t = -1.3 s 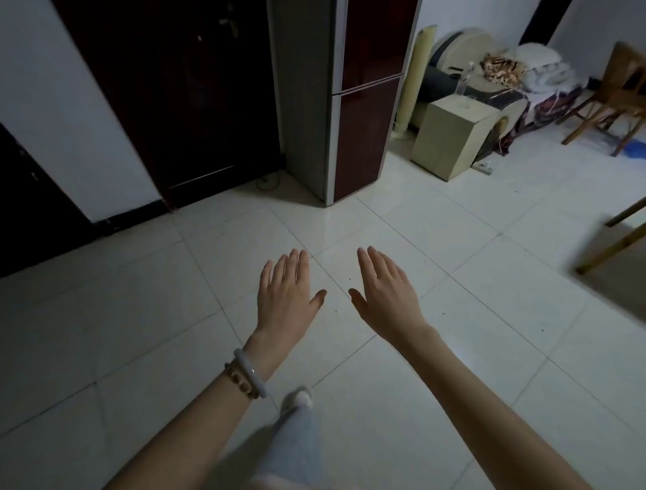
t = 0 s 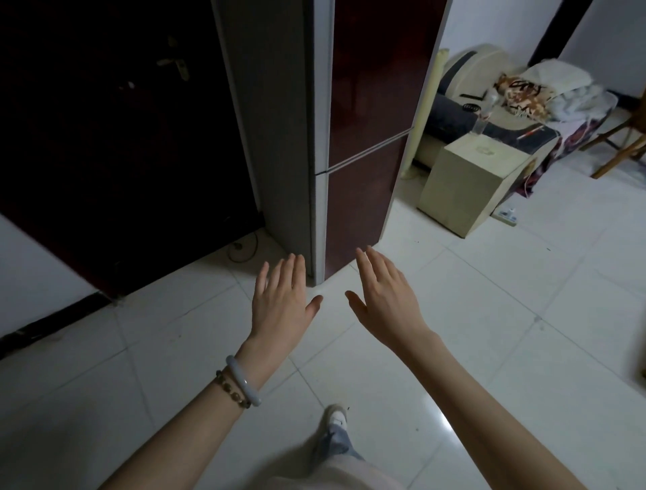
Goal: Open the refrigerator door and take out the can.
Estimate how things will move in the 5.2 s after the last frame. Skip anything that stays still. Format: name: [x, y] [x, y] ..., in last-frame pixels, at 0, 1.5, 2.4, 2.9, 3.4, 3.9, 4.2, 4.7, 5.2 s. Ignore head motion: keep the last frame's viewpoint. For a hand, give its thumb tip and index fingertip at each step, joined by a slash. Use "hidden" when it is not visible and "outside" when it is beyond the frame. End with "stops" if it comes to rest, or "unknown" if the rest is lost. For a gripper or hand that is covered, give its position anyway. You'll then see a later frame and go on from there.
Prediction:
dark red upper refrigerator door: [382, 71] [382, 71] [382, 71] [400, 17] [397, 17] [410, 28] [427, 32] [483, 29] [510, 11]
left hand: [323, 290]/[298, 249] [314, 117]/[297, 96] [319, 39]/[308, 20] [318, 50]/[314, 28] [327, 57]/[315, 28] [405, 86]/[393, 39] [466, 102]/[459, 44] [498, 97]/[509, 51] [538, 66]/[541, 27]
right hand: [348, 294]/[360, 250] [329, 120]/[335, 93] [330, 41]/outside [335, 44]/outside [339, 56]/[330, 9] [407, 78]/[412, 24] [462, 92]/[477, 30] [546, 98]/[558, 49] [591, 100]/[617, 36]

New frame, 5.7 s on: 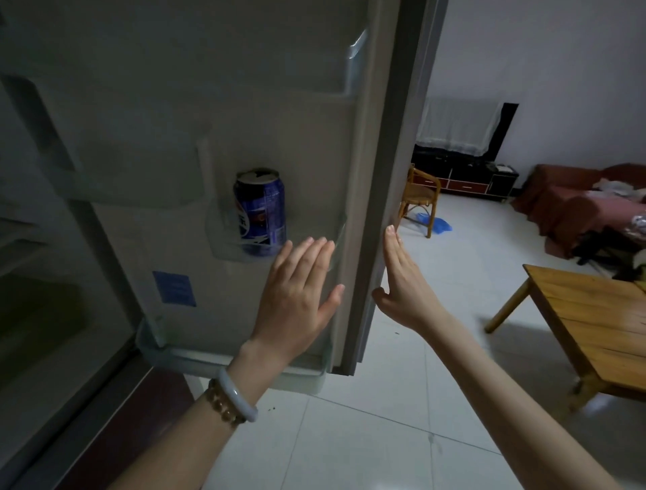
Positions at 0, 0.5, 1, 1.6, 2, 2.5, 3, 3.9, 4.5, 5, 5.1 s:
dark red upper refrigerator door: [232, 162] [242, 140] [240, 134] [223, 132] [218, 130] [218, 143] stops
blue Pepsi can: [260, 210] [260, 210] [260, 210] [260, 210] [260, 210] [260, 210] [260, 210] [267, 142] [284, 201] [286, 250] [288, 255]
left hand: [337, 278]/[324, 239] [358, 232]/[341, 203] [352, 199]/[333, 177] [328, 195]/[323, 166] [326, 194]/[322, 161] [334, 184]/[329, 161] [293, 149]/[249, 128] [312, 131]/[283, 112] [336, 181]/[308, 162] [332, 228]/[300, 213] [335, 231]/[304, 217]
right hand: [374, 288]/[384, 227] [366, 243]/[372, 196] [355, 210]/[352, 171] [338, 197]/[334, 165] [332, 197]/[330, 163] [339, 184]/[329, 166] [304, 150]/[291, 128] [318, 130]/[302, 120] [346, 185]/[320, 163] [344, 228]/[319, 211] [347, 230]/[321, 215]

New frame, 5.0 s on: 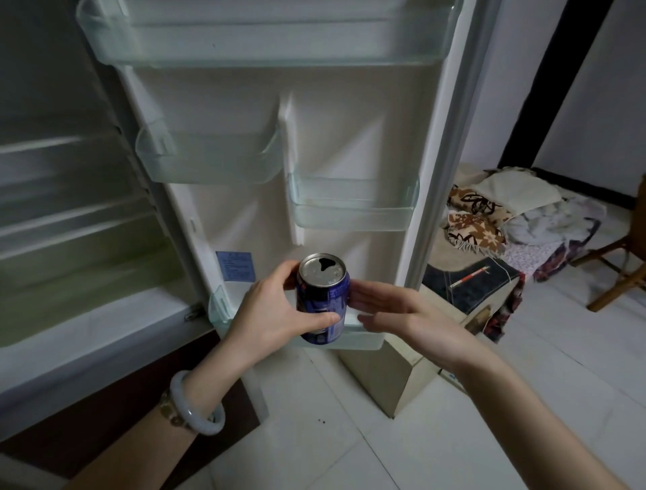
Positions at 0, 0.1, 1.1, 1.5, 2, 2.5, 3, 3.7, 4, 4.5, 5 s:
dark red upper refrigerator door: [293, 147] [293, 147] [293, 147] [293, 147] [301, 160] [309, 168] [338, 192] [228, 243] [141, 244] outside outside
blue Pepsi can: [323, 298] [326, 305] [461, 349] [454, 349] [436, 358] [429, 378] [429, 423] outside outside outside outside
left hand: [339, 319]/[315, 272] [344, 324]/[319, 278] [540, 370]/[482, 329] [533, 368]/[475, 328] [516, 372]/[461, 334] [508, 399]/[464, 361] [509, 447]/[469, 413] outside outside unknown
right hand: [366, 324]/[341, 279] [372, 328]/[345, 285] [555, 358]/[516, 325] [532, 312]/[495, 289] [448, 232]/[441, 200] [448, 255]/[443, 215] [464, 329]/[460, 273] [363, 468]/[332, 457] outside outside outside

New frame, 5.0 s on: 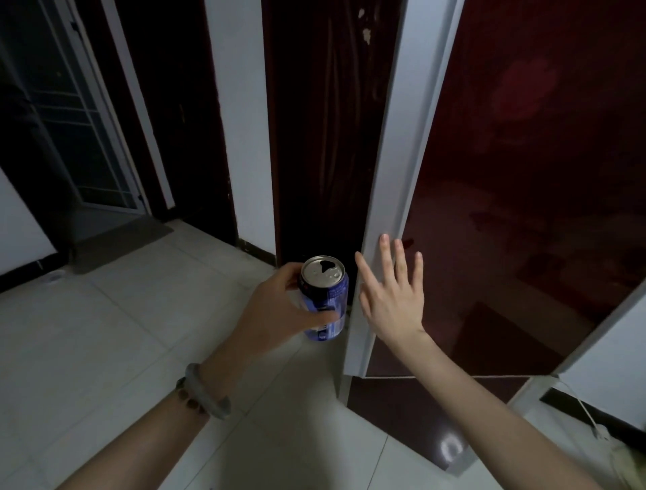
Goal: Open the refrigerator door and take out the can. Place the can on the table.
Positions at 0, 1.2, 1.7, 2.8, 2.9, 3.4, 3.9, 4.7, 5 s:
dark red upper refrigerator door: [510, 192] [462, 150] [456, 143] [443, 148] [443, 148] [443, 148] [443, 148] hidden hidden
blue Pepsi can: [324, 298] [337, 196] [343, 187] [396, 262] [398, 272] [370, 311] [309, 406] outside hidden
left hand: [332, 317]/[319, 272] [340, 205]/[341, 185] [342, 196]/[348, 178] [382, 277]/[409, 251] [380, 284]/[415, 263] [344, 315]/[391, 315] [285, 395]/[329, 428] outside unknown
right hand: [370, 288]/[364, 250] [382, 224]/[378, 186] [382, 219]/[379, 184] [393, 296]/[405, 287] [399, 322]/[411, 308] [343, 370]/[373, 369] [262, 454]/[297, 466] outside unknown

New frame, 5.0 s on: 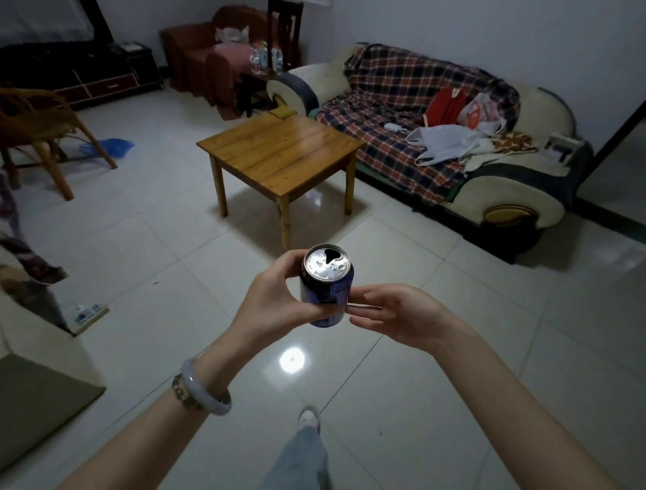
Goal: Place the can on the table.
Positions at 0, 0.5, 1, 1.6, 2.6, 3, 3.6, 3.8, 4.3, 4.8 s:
blue Pepsi can: [327, 285] [349, 161] [373, 107] [350, 73] [292, 51] [288, 88] [289, 131] stops
left hand: [339, 310]/[323, 256] [357, 174]/[349, 144] [381, 116]/[371, 95] [357, 80]/[347, 65] [302, 56]/[287, 48] [296, 92]/[282, 84] [296, 135]/[283, 128] [296, 136]/[283, 128] [297, 136]/[283, 132] [282, 106]/[270, 103]
right hand: [362, 302]/[339, 296] [370, 187]/[356, 184] [388, 128]/[377, 127] [360, 89]/[353, 92] [302, 67]/[296, 66] [297, 100]/[291, 102] [299, 136]/[293, 140] [299, 138]/[292, 140] [298, 135]/[291, 138] [292, 96]/[284, 93]

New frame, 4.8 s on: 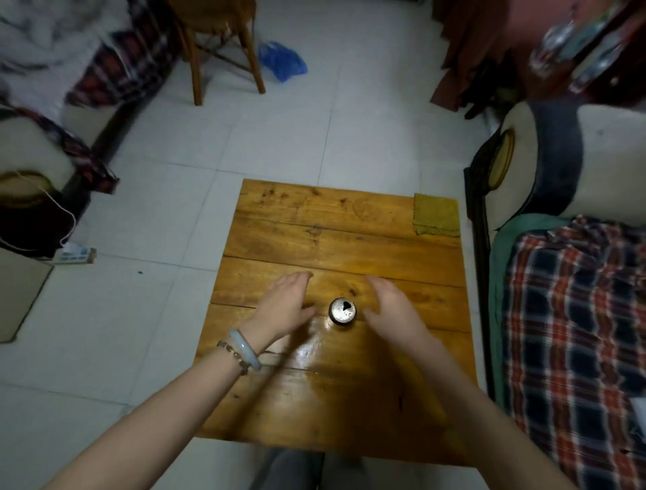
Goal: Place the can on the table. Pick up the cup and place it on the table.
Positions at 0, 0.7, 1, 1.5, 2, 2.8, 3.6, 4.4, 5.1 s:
left hand: [319, 306]/[312, 270] [197, 416]/[133, 367] outside outside unknown
right hand: [364, 306]/[367, 273] [250, 383]/[218, 322] outside outside outside outside outside outside outside

